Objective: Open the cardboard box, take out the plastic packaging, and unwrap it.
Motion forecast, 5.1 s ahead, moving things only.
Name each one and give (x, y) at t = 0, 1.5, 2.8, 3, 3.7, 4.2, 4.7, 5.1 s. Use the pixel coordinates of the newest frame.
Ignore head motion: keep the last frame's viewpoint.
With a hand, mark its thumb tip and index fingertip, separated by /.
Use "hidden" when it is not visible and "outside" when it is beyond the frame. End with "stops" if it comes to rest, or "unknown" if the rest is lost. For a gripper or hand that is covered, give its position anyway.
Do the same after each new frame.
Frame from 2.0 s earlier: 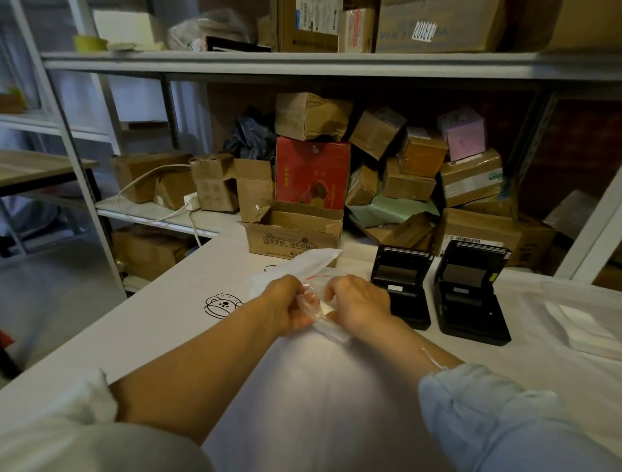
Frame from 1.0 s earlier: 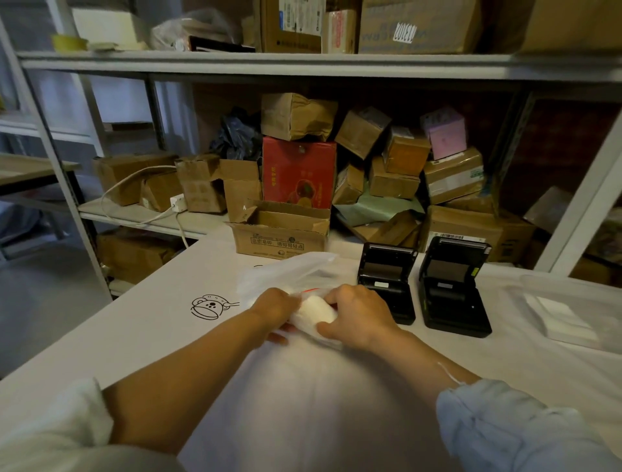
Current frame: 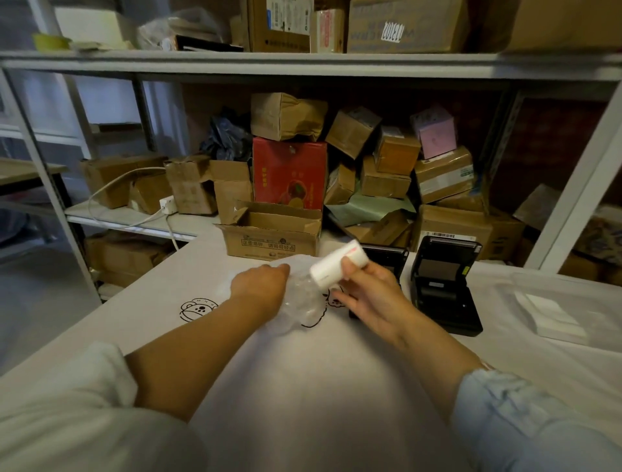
clear zip bag with red seal: (301, 299) (235, 345) stops
frosted white plastic bag: (272, 277) (272, 277) (243, 269) (246, 274) (239, 285) (220, 294) (229, 308) (229, 298)
white paper roll with red print: (339, 265) (351, 318) hidden hidden hidden hidden (363, 323) (363, 323)
white paper roll with loose end: hidden hidden (242, 325) (244, 325) (245, 324) (241, 320) (260, 313) (260, 310)
left hand: (282, 289)/(286, 265) (342, 306)/(338, 299) (274, 268)/(268, 270) (261, 252)/(261, 259) (242, 259)/(253, 257) (224, 279)/(225, 281) (243, 299)/(234, 299) (231, 291)/(234, 292)
right hand: (339, 267)/(337, 258) (347, 332)/(347, 304) (267, 250)/(269, 257) (284, 260)/(283, 267) (290, 287)/(272, 272) (271, 296)/(248, 287) (258, 315)/(252, 295) (262, 311)/(253, 291)

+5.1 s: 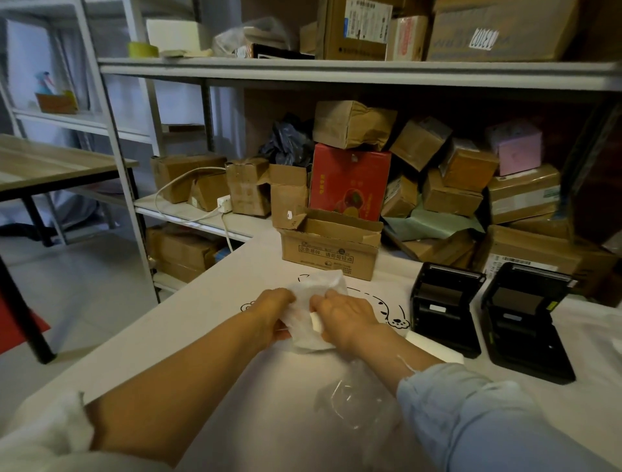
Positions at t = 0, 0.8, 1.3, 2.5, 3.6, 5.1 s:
clear zip bag with red seal: (358, 401) (358, 401) (358, 401) (355, 332) (345, 189) hidden
frosted white plastic bag: (309, 311) (316, 308) (360, 309) (340, 285) (348, 183) (334, 223)
white paper roll with loose end: (318, 321) (309, 295) (376, 261) (387, 349) (389, 355) (389, 355)
left hand: (295, 300)/(296, 300) (290, 283)/(292, 279) (357, 289)/(341, 254) (333, 299)/(325, 290) (344, 194)/(338, 174) (341, 256)/(335, 238)
right hand: (323, 324)/(313, 300) (308, 300)/(295, 276) (381, 250)/(381, 251) (393, 353)/(402, 331) (356, 196)/(355, 179) (347, 250)/(344, 232)

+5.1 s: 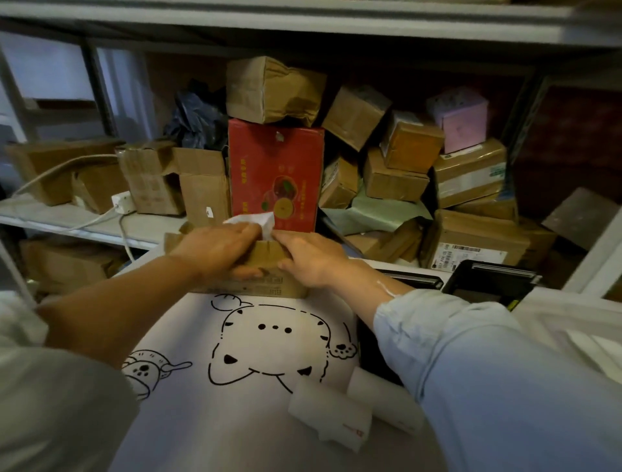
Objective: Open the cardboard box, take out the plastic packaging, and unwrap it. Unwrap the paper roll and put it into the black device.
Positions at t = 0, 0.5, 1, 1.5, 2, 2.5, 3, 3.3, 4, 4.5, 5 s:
frosted white plastic bag: (253, 224) (259, 239) (266, 258) hidden hidden hidden hidden hidden hidden hidden hidden
white paper roll with red print: (386, 400) (386, 400) (386, 400) (386, 400) (386, 400) (384, 397) (375, 392) (393, 356) (413, 407) stops
white paper roll with loose end: (330, 413) (330, 413) (330, 413) (330, 413) (330, 413) (331, 411) (336, 406) (324, 381) (355, 364) (397, 328) (408, 307)
left hand: (265, 269)/(256, 243) (258, 280)/(255, 247) (250, 291)/(253, 268) (248, 261)/(253, 229) (276, 281)/(296, 238) (347, 428)/(355, 367) (329, 427)/(340, 384) (318, 396)/(323, 358) (371, 374)/(357, 351) (418, 359)/(403, 310) (421, 320)/(408, 294)
right hand: (272, 260)/(268, 235) (258, 275)/(272, 255) (274, 291)/(278, 254) (282, 256)/(271, 229) (323, 289)/(318, 285) (383, 388)/(376, 369) (383, 418)/(387, 375) (397, 372)/(405, 346) (395, 391)/(399, 340) (403, 335)/(405, 315) (430, 297)/(418, 287)

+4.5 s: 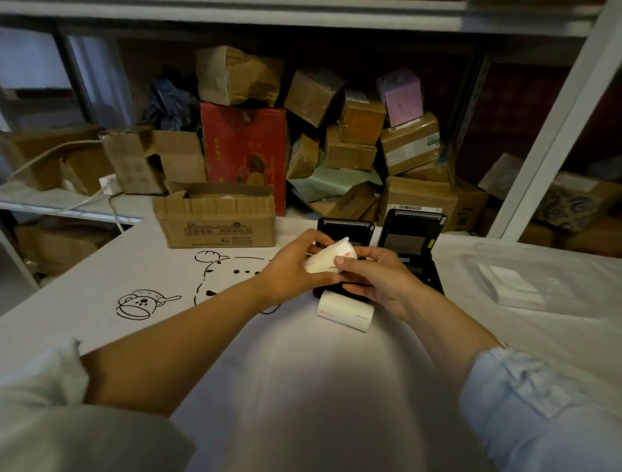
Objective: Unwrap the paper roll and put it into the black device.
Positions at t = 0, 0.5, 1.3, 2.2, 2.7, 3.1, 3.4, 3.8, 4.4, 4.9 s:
white paper roll with loose end: (330, 257) (339, 241) (350, 242) (350, 242) (351, 241) (350, 248) (347, 248) (348, 241) (350, 239) (343, 260)
left hand: (341, 273)/(334, 243) (345, 248)/(337, 231) (350, 240)/(352, 240) (346, 230)/(348, 227) (341, 226)/(342, 225) (352, 240)/(356, 228) (342, 231)/(352, 226) (345, 227)/(347, 224) (346, 236)/(341, 210) (343, 250)/(346, 230)
right hand: (333, 259)/(339, 249) (351, 231)/(348, 228) (363, 231)/(360, 233) (357, 228)/(357, 227) (352, 226)/(359, 227) (358, 229)/(357, 228) (355, 225)/(356, 229) (353, 229)/(357, 224) (365, 233)/(359, 225) (353, 250)/(345, 238)

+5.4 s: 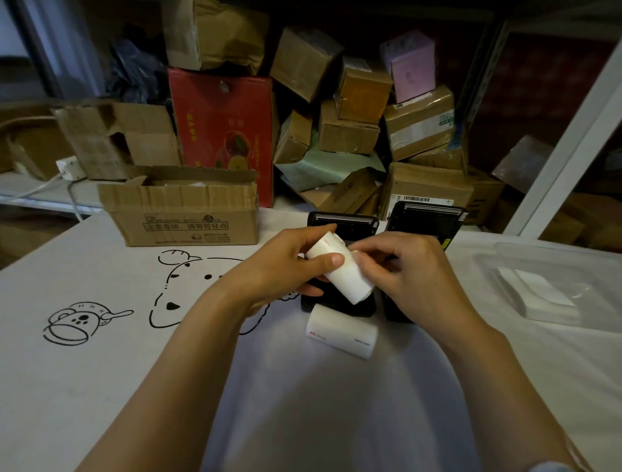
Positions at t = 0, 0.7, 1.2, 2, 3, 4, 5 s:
white paper roll with loose end: (340, 268) (331, 266) (334, 267) (336, 261) (334, 256) (336, 252) (343, 238)
left hand: (341, 255)/(342, 220) (344, 261)/(343, 232) (341, 256)/(343, 223) (337, 246)/(343, 214) (327, 252)/(329, 243) (339, 220)/(334, 231) (323, 231)/(314, 195)
right hand: (354, 255)/(343, 241) (342, 260)/(347, 237) (346, 250)/(340, 243) (347, 234)/(337, 235) (342, 251)/(332, 225) (349, 242)/(335, 216) (350, 256)/(357, 213)

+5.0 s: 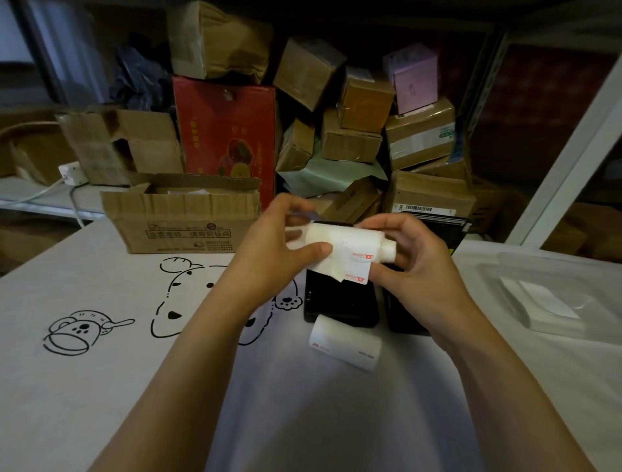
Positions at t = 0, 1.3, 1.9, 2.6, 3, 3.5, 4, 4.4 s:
white paper roll with loose end: (348, 249) (359, 247) (358, 242) (360, 242) (355, 246) (357, 244) (353, 253) (354, 253)
left hand: (327, 242)/(318, 206) (350, 232)/(345, 233) (350, 219)/(341, 225) (356, 249)/(361, 218) (342, 221)/(361, 216) (366, 232)/(363, 209) (334, 229)/(347, 213) (334, 223)/(347, 198)
right hand: (355, 268)/(362, 225) (366, 254)/(365, 220) (370, 243)/(362, 214) (365, 244)/(364, 213) (368, 244)/(379, 208) (377, 233)/(370, 201) (370, 240)/(369, 212) (366, 244)/(370, 213)

